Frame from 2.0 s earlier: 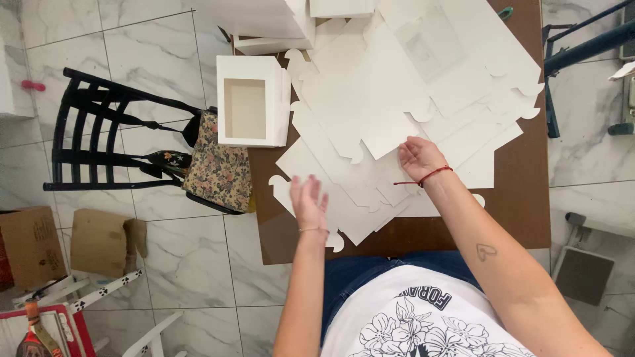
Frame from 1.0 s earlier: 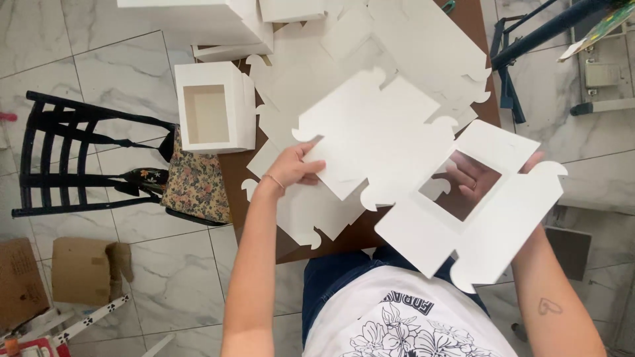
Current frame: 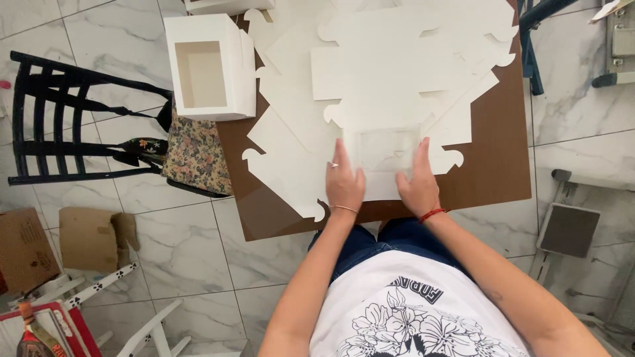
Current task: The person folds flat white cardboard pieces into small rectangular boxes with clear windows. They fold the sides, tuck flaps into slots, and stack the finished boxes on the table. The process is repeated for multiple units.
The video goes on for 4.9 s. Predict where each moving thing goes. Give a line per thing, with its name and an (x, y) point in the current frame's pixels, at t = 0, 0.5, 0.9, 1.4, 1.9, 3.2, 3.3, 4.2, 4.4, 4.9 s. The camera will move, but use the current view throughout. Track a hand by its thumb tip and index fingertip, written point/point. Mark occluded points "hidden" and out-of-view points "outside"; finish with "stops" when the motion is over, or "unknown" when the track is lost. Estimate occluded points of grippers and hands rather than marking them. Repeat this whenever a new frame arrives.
white cardboard box blank with clear window: (385, 107) (383, 110) (382, 105) (376, 102) (376, 100) (433, 98) (442, 109) (350, 100) (355, 95) (352, 100)
left hand: (358, 172)/(339, 142) (334, 176)/(334, 163) (337, 190)/(328, 178) (355, 192)/(360, 179) (357, 189)/(368, 177) (395, 131)/(391, 119) (371, 100)/(333, 60) (306, 136)/(304, 134) (316, 137)/(298, 129) (360, 161)/(354, 145)
right hand: (400, 174)/(425, 140) (439, 169)/(438, 158) (430, 189)/(436, 175) (407, 195)/(397, 177) (405, 187)/(398, 171) (489, 122)/(491, 109) (519, 113)/(511, 101) (404, 126)/(416, 127) (421, 132)/(428, 118) (393, 153)/(383, 143)

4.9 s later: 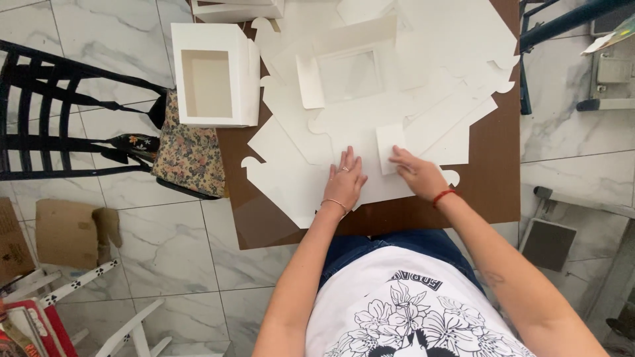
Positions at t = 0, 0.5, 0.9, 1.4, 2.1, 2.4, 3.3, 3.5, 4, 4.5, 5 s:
left hand: (365, 177)/(359, 159) (337, 200)/(325, 184) (333, 185)/(313, 173) (348, 203)/(351, 182) (333, 169)/(334, 168) (341, 171)/(328, 158) (323, 145)/(317, 124) (335, 143)/(339, 119) (345, 150)/(349, 123) (436, 180)/(407, 166) (401, 172)/(399, 165)
right hand: (398, 170)/(388, 160) (417, 188)/(425, 184) (407, 188)/(423, 168) (392, 209)/(387, 181) (388, 161)/(384, 156) (390, 171)/(388, 152) (417, 129)/(426, 115) (404, 128)/(402, 115) (398, 127)/(390, 118) (401, 202)/(410, 215) (396, 208)/(397, 211)

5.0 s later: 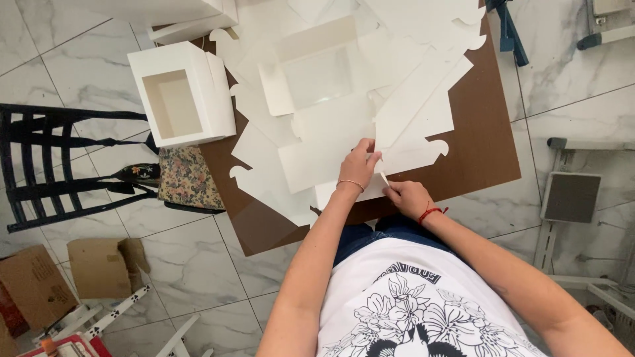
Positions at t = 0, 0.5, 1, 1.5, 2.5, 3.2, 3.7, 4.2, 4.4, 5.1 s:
white cardboard box blank with clear window: (329, 114) (332, 114) (329, 110) (330, 110) (323, 112) (325, 105) (317, 130) (321, 126) (329, 129) (344, 148)
left hand: (379, 154)/(376, 147) (380, 156)/(379, 151) (336, 157)/(350, 144) (301, 167)/(300, 169) (340, 168)/(343, 168) (331, 170)/(345, 163) (294, 182)/(314, 171) (369, 147)/(365, 138) (366, 161)/(367, 149) (377, 169)/(376, 157)
right hand: (384, 190)/(386, 194) (385, 176)/(385, 169) (384, 166)/(389, 153) (315, 193)/(322, 191) (347, 194)/(358, 199) (346, 180)/(351, 179) (397, 123)/(397, 119) (364, 111)/(367, 114) (360, 116)/(366, 121) (368, 160)/(381, 145)

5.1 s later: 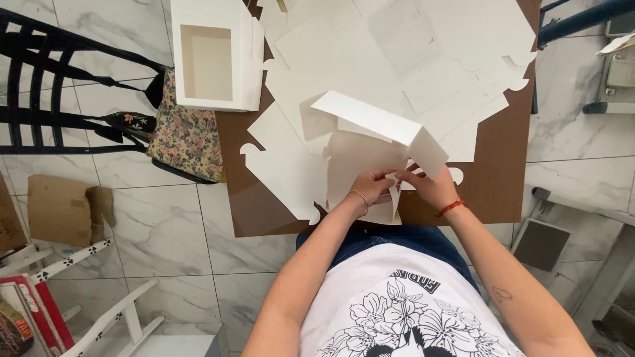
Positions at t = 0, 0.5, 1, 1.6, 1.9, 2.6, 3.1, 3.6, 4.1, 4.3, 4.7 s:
white cardboard box blank with clear window: (367, 154) (367, 167) (369, 182) (377, 182) (375, 177) (371, 200) (373, 191) (370, 191) (363, 179) (364, 178) (368, 178)
left hand: (393, 181)/(394, 169) (397, 190)/(397, 179) (402, 194)/(402, 188) (423, 224)/(409, 201) (409, 216)/(391, 190) (411, 205)/(390, 196) (396, 200)/(381, 194) (322, 210)/(322, 205) (317, 206)/(312, 200) (316, 203)/(314, 197) (318, 199)/(316, 190)
right hand: (393, 172)/(406, 160) (395, 175)/(406, 165) (400, 195)/(411, 179) (413, 182)/(415, 168) (407, 186)/(411, 175) (408, 200)/(408, 188) (402, 208)/(411, 204) (365, 213)/(363, 208) (332, 165)/(333, 164) stops

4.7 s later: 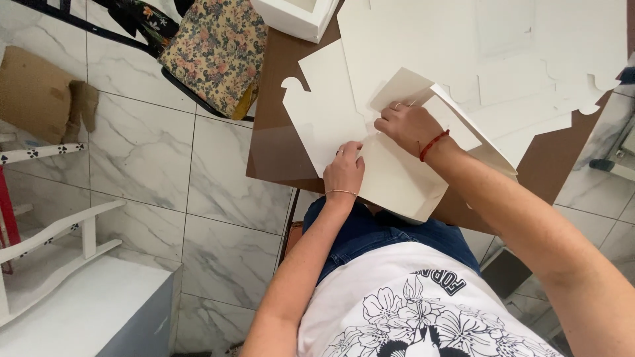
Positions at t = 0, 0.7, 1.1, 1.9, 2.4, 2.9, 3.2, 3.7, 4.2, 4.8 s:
white cardboard box blank with clear window: (422, 154) (419, 159) (419, 164) (434, 165) (436, 168) (431, 156) (434, 161) (440, 161) (441, 166) (436, 168)
left hand: (359, 160)/(360, 150) (357, 172)/(360, 171) (362, 164)/(360, 157) (373, 160)/(373, 142) (374, 161)/(377, 142) (378, 156)/(378, 144) (376, 158)/(384, 150) (408, 133)/(412, 137) (415, 141)/(415, 147) (413, 141)/(413, 146)
right hand: (390, 129)/(389, 129) (394, 138)/(392, 142) (396, 144)/(393, 149) (391, 147)/(379, 144) (383, 145)/(379, 146) (390, 166)/(386, 167) (430, 112)/(422, 91) (467, 83)/(467, 85) (450, 133)/(457, 132) (444, 130)/(446, 131)

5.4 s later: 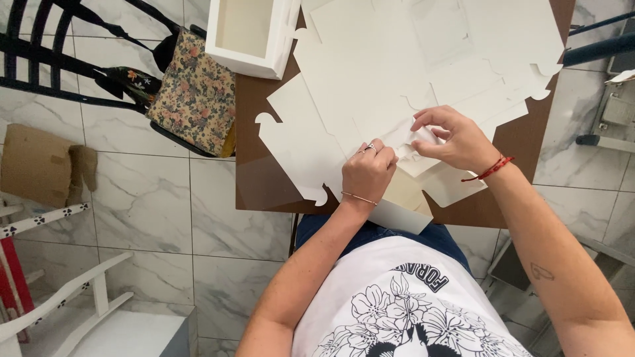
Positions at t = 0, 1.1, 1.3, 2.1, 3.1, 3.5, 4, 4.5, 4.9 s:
white cardboard box blank with clear window: (409, 174) (389, 138) (387, 138) (377, 141) (374, 151) (373, 155) (370, 162) (372, 161) (368, 170)
left hand: (387, 155)/(387, 163) (426, 174)/(409, 184) (419, 170)/(415, 179) (421, 159)/(411, 173) (427, 142)/(424, 133) (417, 145)/(411, 138) (406, 140)/(392, 139) (415, 165)/(399, 164) (318, 182)/(300, 123)
right hand: (414, 145)/(414, 128) (444, 126)/(439, 126) (445, 122)/(442, 125) (440, 151)/(442, 125) (422, 152)/(419, 131) (415, 161)/(430, 115) (422, 150)/(425, 129) (415, 163)/(425, 110) (416, 172)/(407, 114)

